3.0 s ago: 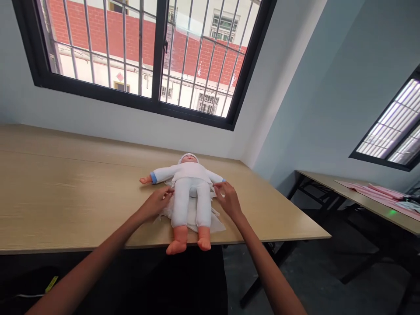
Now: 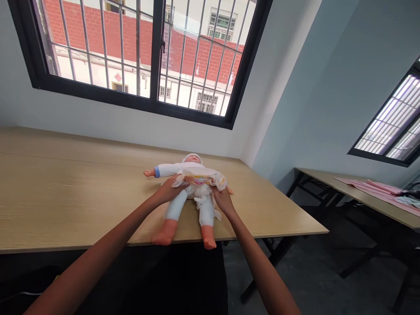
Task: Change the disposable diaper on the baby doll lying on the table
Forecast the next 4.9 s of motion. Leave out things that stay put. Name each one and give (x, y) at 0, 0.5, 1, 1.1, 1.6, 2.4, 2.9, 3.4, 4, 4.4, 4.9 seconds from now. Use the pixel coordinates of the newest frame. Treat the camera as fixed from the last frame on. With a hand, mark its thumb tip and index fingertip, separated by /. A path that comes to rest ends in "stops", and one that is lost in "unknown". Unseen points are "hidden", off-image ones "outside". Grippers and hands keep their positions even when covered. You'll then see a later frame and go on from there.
white disposable diaper: (199, 186) (194, 179) (195, 183) (195, 182) (199, 182) (193, 186) (191, 184) stops
right hand: (212, 184)/(208, 180) (206, 174)/(205, 178) unknown

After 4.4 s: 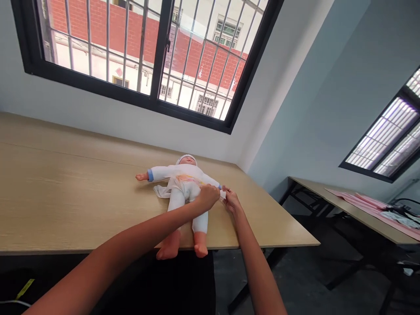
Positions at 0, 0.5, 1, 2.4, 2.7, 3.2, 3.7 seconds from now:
left hand: (216, 196)/(216, 198) (213, 180)/(210, 176) (210, 199)/(207, 192) (163, 184)/(164, 183) (167, 193)/(169, 190) (160, 178)/(160, 175) (166, 170)/(168, 168)
right hand: (221, 185)/(223, 190) (224, 179)/(225, 182) (197, 176)/(200, 174) (163, 183)/(164, 184) (175, 172)/(174, 175) (174, 180)/(170, 183) (168, 177)/(168, 177)

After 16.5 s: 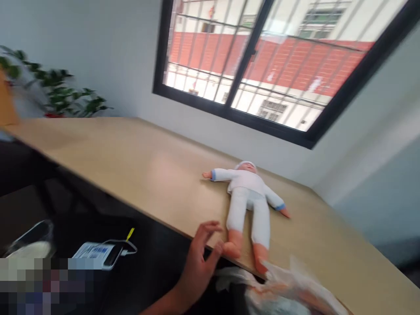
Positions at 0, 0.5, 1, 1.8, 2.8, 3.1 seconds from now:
baby doll in white outfit: (248, 195) (265, 192) (271, 194) (270, 176) stops
white disposable diaper: hidden (267, 275) (347, 293) (276, 227) (252, 214) (248, 207)
left hand: (221, 240)/(223, 231) (241, 223)/(255, 233) (247, 194)/(272, 213) (273, 147)/(291, 158) (280, 136)/(298, 147) (285, 130)/(305, 143)

